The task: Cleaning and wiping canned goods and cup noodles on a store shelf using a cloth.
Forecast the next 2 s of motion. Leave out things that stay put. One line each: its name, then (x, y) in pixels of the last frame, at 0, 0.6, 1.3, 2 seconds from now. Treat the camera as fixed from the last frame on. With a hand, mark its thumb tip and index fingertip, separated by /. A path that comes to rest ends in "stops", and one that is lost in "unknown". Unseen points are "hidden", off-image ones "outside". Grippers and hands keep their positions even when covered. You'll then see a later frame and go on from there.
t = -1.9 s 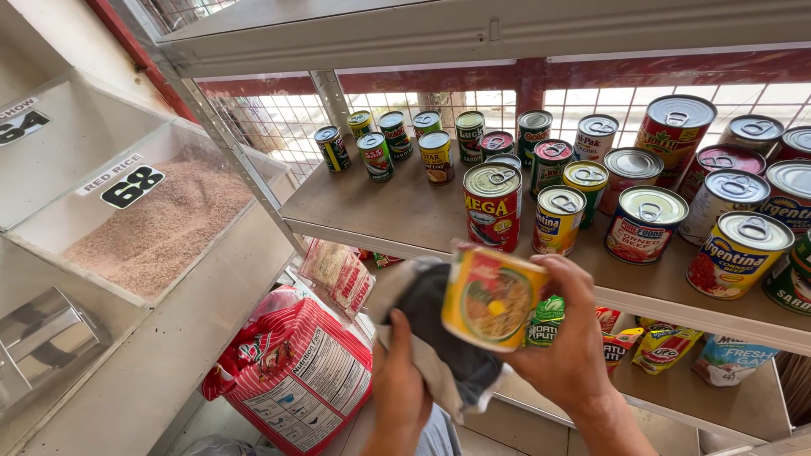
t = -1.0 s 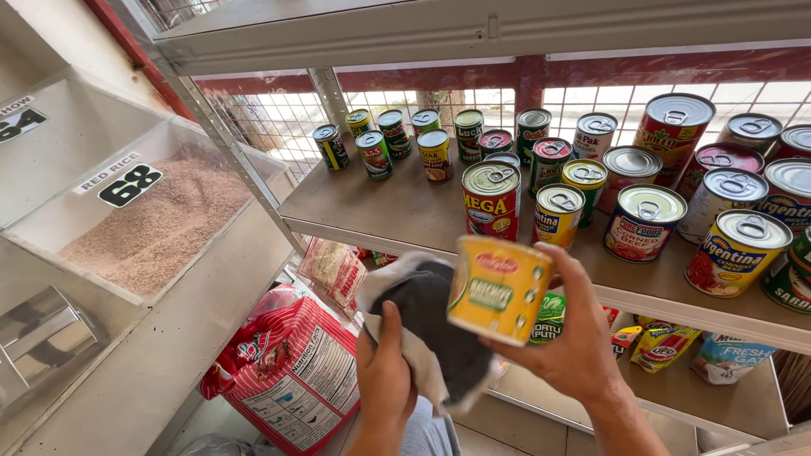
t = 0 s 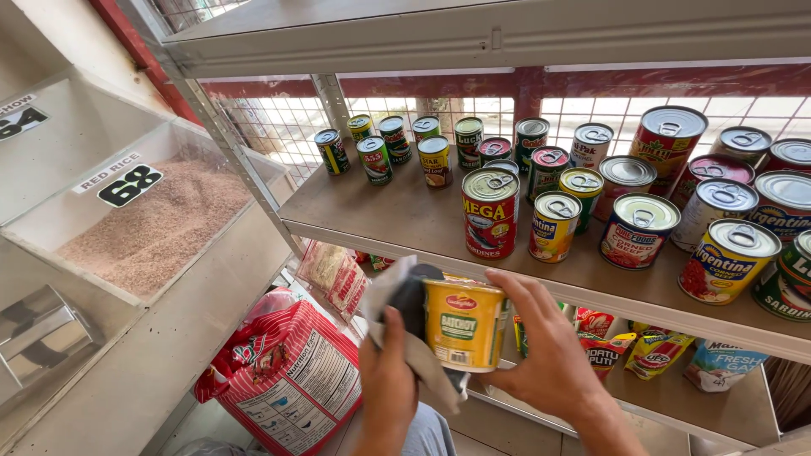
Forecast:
gray and white cloth: (408, 323) (444, 363) (404, 333) (444, 395)
left hand: (392, 317)/(412, 300) (462, 356)/(453, 326) (407, 321)/(409, 301) (416, 337)/(427, 315)
right hand: (476, 375)/(491, 273) (466, 356)/(497, 278) (472, 367)/(475, 286) (467, 375)/(493, 275)

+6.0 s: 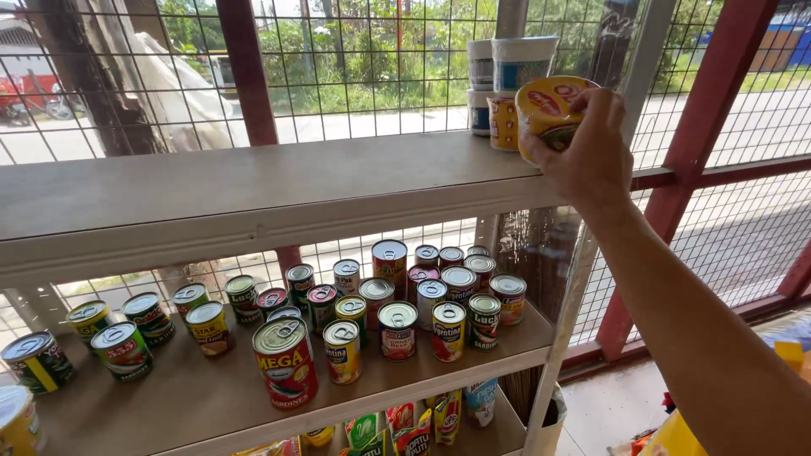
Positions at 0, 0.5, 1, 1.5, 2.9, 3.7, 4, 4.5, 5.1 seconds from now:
yellow Spicy Bulalo noodle cup: (553, 118) (520, 268) outside (371, 455) outside outside outside outside outside
right hand: (532, 137)/(582, 104) (502, 315)/(553, 250) outside/(334, 441) (384, 450)/(370, 411) outside/(355, 443) outside outside outside outside

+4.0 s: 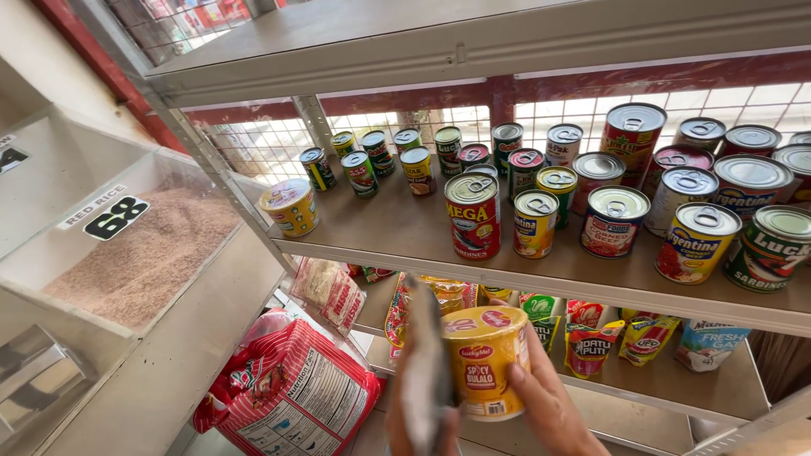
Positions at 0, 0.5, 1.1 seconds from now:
yellow Spicy Bulalo noodle cup: (487, 362) (489, 356) (531, 320)
gray and white cloth: (424, 367) (435, 357) (502, 354)
left hand: (427, 333)/(456, 337) (455, 382)/(433, 315) (508, 405)/(503, 379)
right hand: (508, 368)/(507, 309) (531, 344)/(501, 328) (531, 344)/(507, 315)

